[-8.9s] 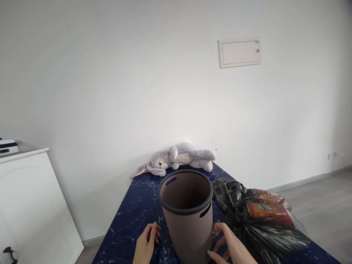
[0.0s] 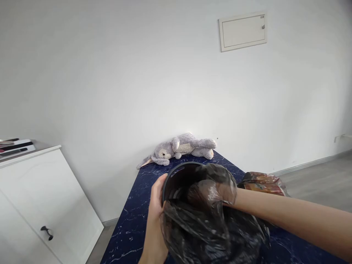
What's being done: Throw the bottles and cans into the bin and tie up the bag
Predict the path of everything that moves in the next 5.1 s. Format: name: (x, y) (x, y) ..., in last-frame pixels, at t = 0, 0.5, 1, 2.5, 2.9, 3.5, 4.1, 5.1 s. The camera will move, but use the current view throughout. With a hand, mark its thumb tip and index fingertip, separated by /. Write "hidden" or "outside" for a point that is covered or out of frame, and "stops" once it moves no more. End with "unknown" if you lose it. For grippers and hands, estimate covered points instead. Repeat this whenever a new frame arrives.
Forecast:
mauve plastic waste bin: (184, 192) (178, 204) (178, 202) (178, 202) (178, 202) (179, 200) (194, 181) (215, 162)
black bin liner: hidden (172, 182) (173, 178) (169, 178) (174, 184) (175, 184) (193, 167) (216, 151)
left hand: (174, 192)/(166, 175) (155, 184)/(151, 173) (143, 168)/(146, 165) (154, 161)/(152, 169) (156, 175)/(154, 178) (167, 196)/(153, 176) (171, 219)/(160, 194) (167, 215)/(167, 203)

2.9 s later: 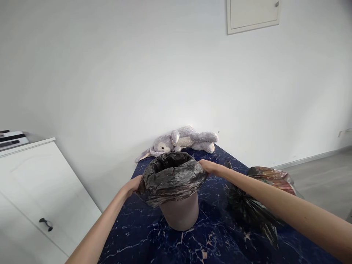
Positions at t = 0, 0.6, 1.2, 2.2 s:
mauve plastic waste bin: (177, 199) (177, 197) (194, 176) (217, 156)
black bin liner: (172, 179) (172, 180) (193, 161) (218, 144)
left hand: (152, 169)/(150, 172) (163, 193)/(150, 170) (168, 215)/(157, 189) (164, 211)/(164, 198)
right hand: (191, 166)/(192, 166) (183, 192)/(177, 177) (196, 170)/(200, 165) (224, 153)/(245, 138)

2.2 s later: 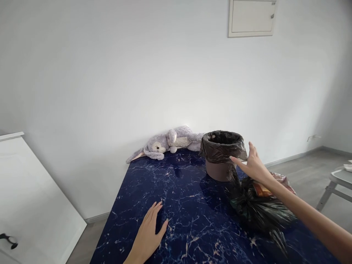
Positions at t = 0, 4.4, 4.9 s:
left hand: (166, 220)/(164, 205) (176, 193)/(166, 204) (166, 191)/(158, 207)

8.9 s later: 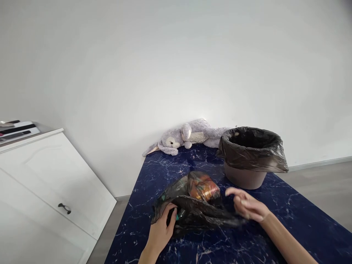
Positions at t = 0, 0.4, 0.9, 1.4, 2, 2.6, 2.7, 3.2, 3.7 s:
black plastic bag of drinks: (193, 202) (196, 202) (192, 200) (189, 210) (189, 210) (189, 210) (189, 210) (187, 211) (187, 206)
clear water bottle with teal cap: (178, 216) (179, 207) (176, 200) (142, 218) (126, 209) stops
left hand: (175, 213)/(173, 208) (179, 223)/(174, 211) (171, 208)/(170, 201) (104, 199)/(110, 196) (114, 192)/(114, 189) (127, 198)/(118, 190) (125, 203)/(108, 195) (171, 223)/(176, 204) (168, 197)/(170, 189)
right hand: (239, 200)/(227, 194) (224, 184)/(220, 184) (224, 181)/(218, 183) (221, 183)/(218, 186) (221, 184)/(219, 187) (220, 184)/(219, 186) (221, 184)/(219, 187) (220, 184)/(219, 187) (208, 199)/(206, 181)

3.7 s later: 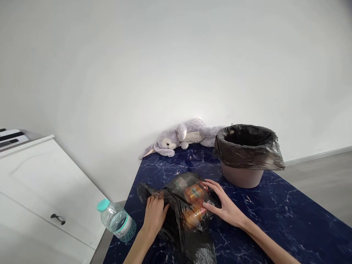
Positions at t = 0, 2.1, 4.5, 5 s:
black plastic bag of drinks: (184, 213) (179, 221) (193, 229) (195, 234)
left hand: (165, 203)/(167, 194) (93, 232)/(94, 224) unknown
right hand: (205, 203)/(203, 184) (207, 201)/(203, 185) (216, 190)/(217, 194) (218, 189)/(218, 193)

